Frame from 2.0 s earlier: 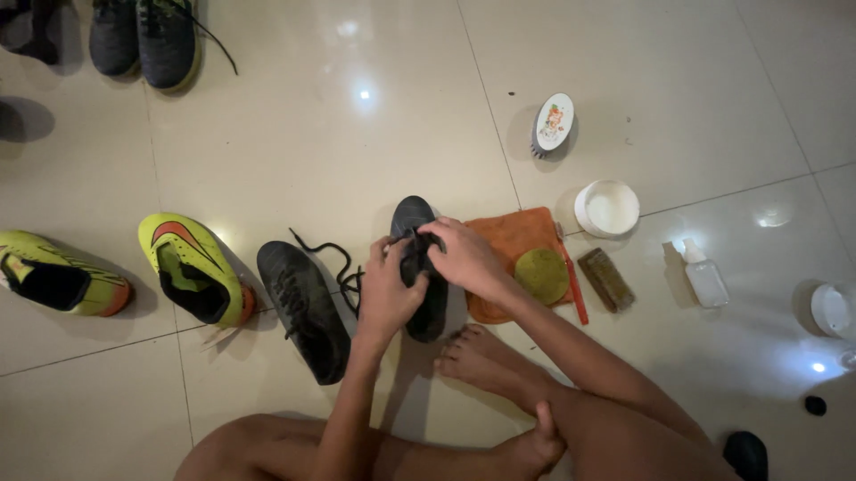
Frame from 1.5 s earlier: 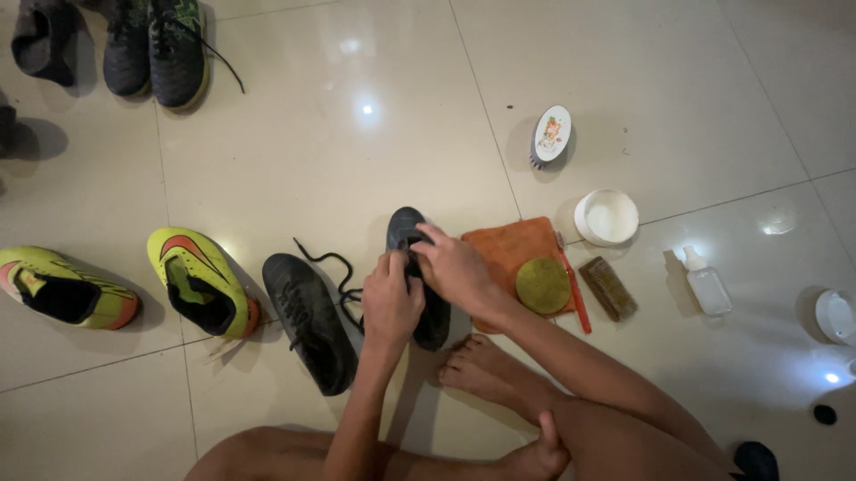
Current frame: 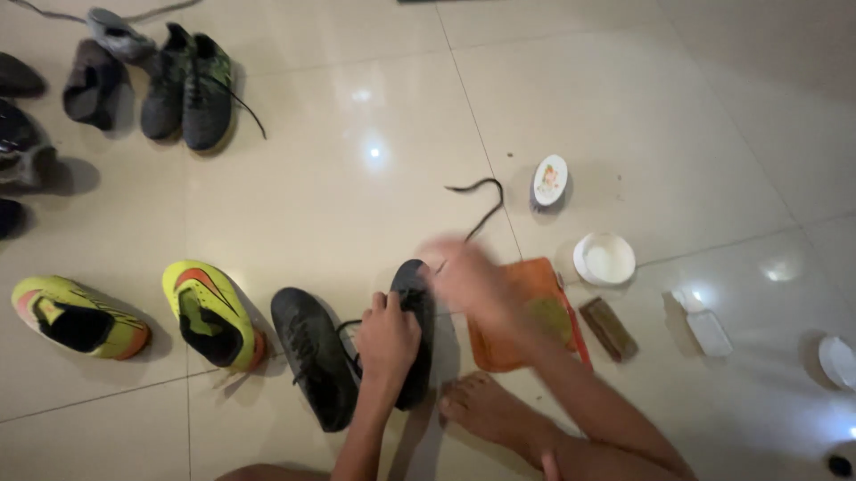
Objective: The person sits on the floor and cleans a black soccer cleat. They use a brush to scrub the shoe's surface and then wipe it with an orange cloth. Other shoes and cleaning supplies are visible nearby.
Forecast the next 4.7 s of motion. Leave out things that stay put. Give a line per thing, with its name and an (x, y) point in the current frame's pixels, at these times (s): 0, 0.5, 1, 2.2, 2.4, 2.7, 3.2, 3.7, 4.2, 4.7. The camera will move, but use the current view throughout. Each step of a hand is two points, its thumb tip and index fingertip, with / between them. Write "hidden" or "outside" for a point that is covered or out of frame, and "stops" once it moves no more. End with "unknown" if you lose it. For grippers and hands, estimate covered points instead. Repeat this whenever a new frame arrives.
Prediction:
black soccer cleat: (413, 329) (414, 338) (418, 338) (420, 339) (421, 339) (422, 338) (422, 341) (428, 340) stops
black shoelace: (495, 203) (491, 212) (493, 211) (487, 228) (485, 231) stops
right hand: (423, 274)/(429, 256) (414, 315)/(412, 301) (417, 296)/(416, 294) (417, 302)/(421, 304) (416, 300)/(424, 313) (414, 306)/(425, 313) (409, 301)/(416, 306) (420, 284)/(427, 298) (411, 295)/(417, 306) (421, 304)/(429, 302)

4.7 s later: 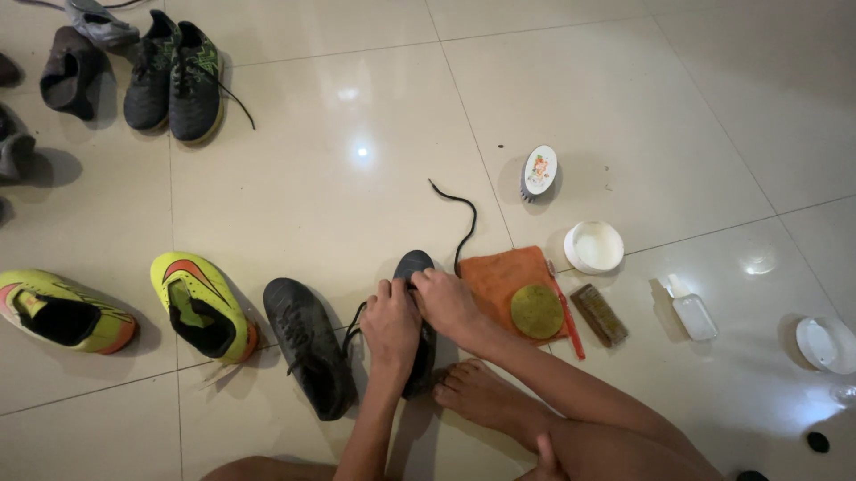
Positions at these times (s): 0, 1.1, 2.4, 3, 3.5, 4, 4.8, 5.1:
right hand: (413, 293)/(421, 291) (414, 286)/(410, 282) (414, 288)/(414, 284) (415, 284)/(416, 281) (413, 282)/(416, 284) (416, 290)/(425, 280) (425, 295)/(435, 300) (422, 271)/(429, 293)

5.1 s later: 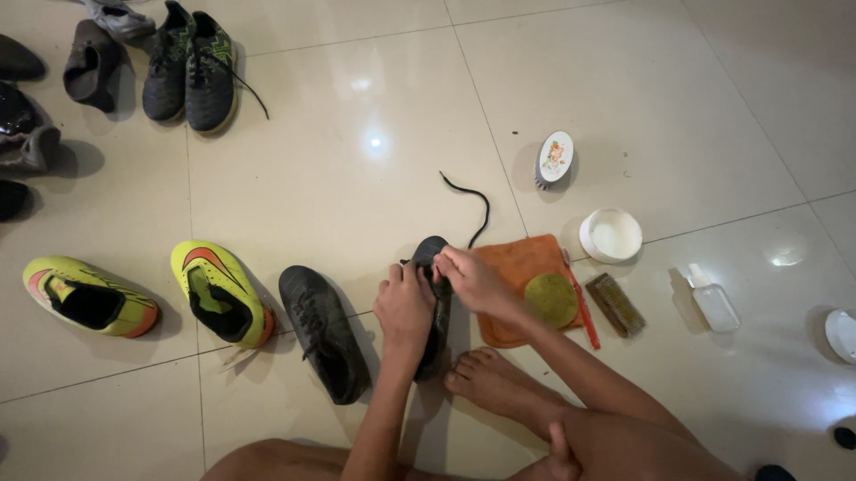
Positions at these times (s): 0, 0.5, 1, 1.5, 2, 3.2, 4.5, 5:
right hand: (437, 258)/(444, 280) (430, 258)/(447, 269) (441, 274)/(453, 278) (447, 286)/(474, 300) (463, 298)/(485, 305) (440, 253)/(475, 282) (446, 289)/(477, 303) (450, 277)/(461, 282)

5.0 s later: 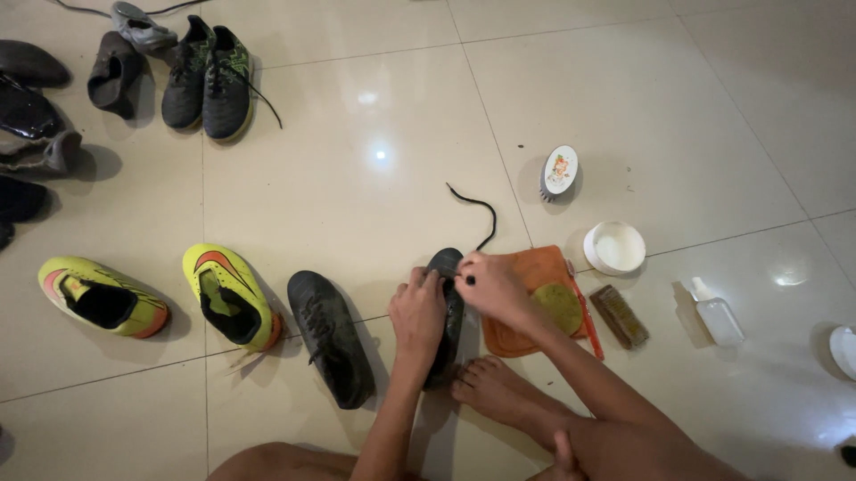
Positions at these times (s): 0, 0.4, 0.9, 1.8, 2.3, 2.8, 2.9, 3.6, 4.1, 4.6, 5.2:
black soccer cleat: (448, 318) (446, 317) (443, 318) (433, 336) (440, 336) (446, 332) (441, 331) (435, 329) (422, 311) (407, 218) (401, 182)
black shoelace: (494, 220) (494, 220) (495, 220) (496, 224) (497, 222) (497, 221) (496, 221) (450, 195) (467, 201) stops
left hand: (441, 281)/(436, 277) (434, 278)/(434, 279) (433, 277)/(426, 282) (427, 289)/(419, 298) (432, 295)/(432, 297) (437, 296)/(432, 296) (431, 292)/(424, 294) (422, 294)/(420, 291) (403, 282)/(396, 283) (424, 263)/(381, 208) (374, 216)/(368, 171)
right hand: (456, 283)/(466, 288) (450, 279)/(463, 292) (446, 284)/(461, 289) (436, 294)/(436, 297) (444, 303)/(446, 295) (447, 305)/(445, 304) (449, 305)/(440, 303) (451, 214)/(453, 191) (425, 314)/(412, 249) (434, 212)/(421, 154) (441, 178)/(413, 171)

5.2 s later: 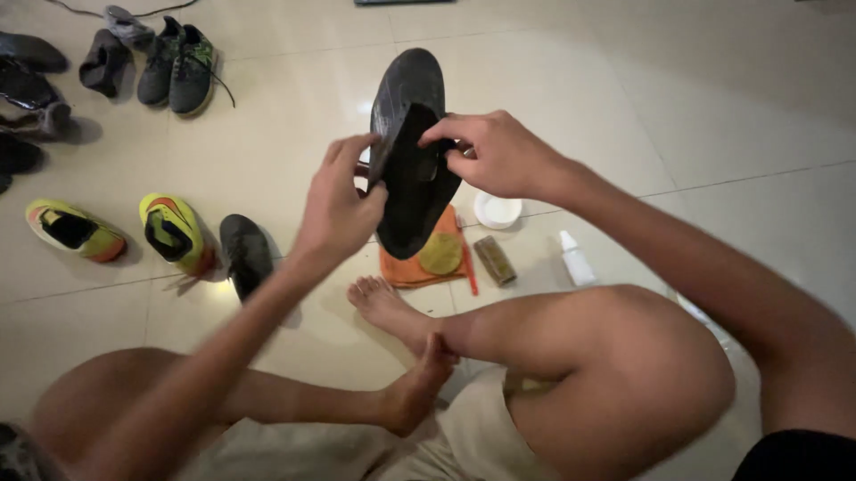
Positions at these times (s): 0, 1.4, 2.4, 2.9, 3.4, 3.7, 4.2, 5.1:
black soccer cleat: (411, 154) (444, 237) (443, 288) (448, 288) (444, 285) (432, 281) (450, 290) (440, 296)
black shoelace: (364, 166) (364, 166) (454, 167) (368, 126) (362, 159) stops
left hand: (378, 188)/(376, 136) (430, 253)/(433, 214) (429, 256)/(431, 250) (432, 258)/(433, 250) (421, 259)/(428, 251) (400, 254)/(404, 250) (424, 279)/(427, 270) (432, 243)/(418, 243)
right hand: (456, 154)/(425, 142) (455, 198)/(455, 196) (460, 183)/(454, 177) (373, 110)/(371, 124) (389, 164)/(390, 165) (426, 286)/(457, 238) (476, 309)/(475, 282) (458, 306)/(463, 299)

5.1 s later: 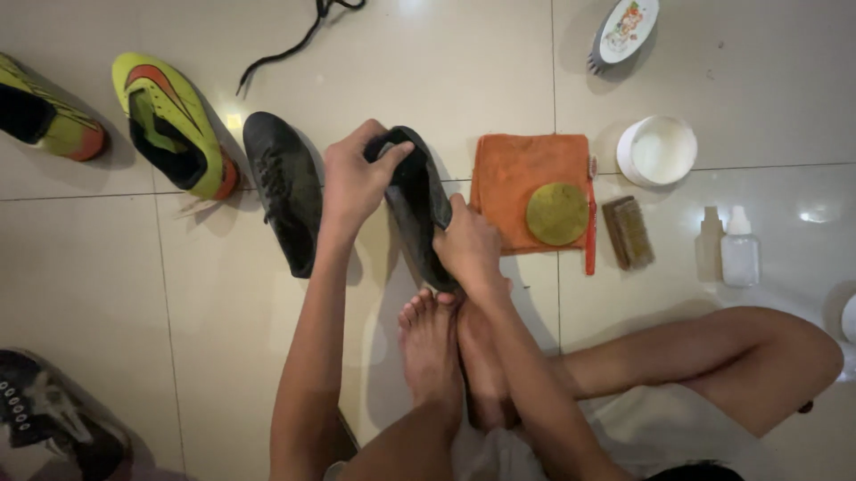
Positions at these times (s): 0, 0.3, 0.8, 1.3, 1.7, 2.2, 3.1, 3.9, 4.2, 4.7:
black soccer cleat: (421, 210) (429, 209) (424, 211) (414, 202) (423, 197) (433, 190) (392, 163) (414, 151) (409, 152) (433, 157)
left hand: (414, 145)/(395, 144) (430, 166)/(439, 172) (423, 213)/(396, 148) (412, 220)/(382, 158) (418, 210)/(397, 156) (399, 184)/(408, 179) (362, 177)/(349, 178) (373, 179)/(374, 183) (365, 181)/(368, 181) (364, 208)/(387, 228)
right hand: (443, 222)/(450, 214) (449, 228)/(451, 199) (423, 199)/(419, 140) (422, 216)/(415, 213) (430, 214)/(423, 217) (426, 210)/(417, 216) (410, 234)/(440, 189) (414, 241)/(417, 216) (450, 244)/(462, 247) (603, 253)/(599, 269)

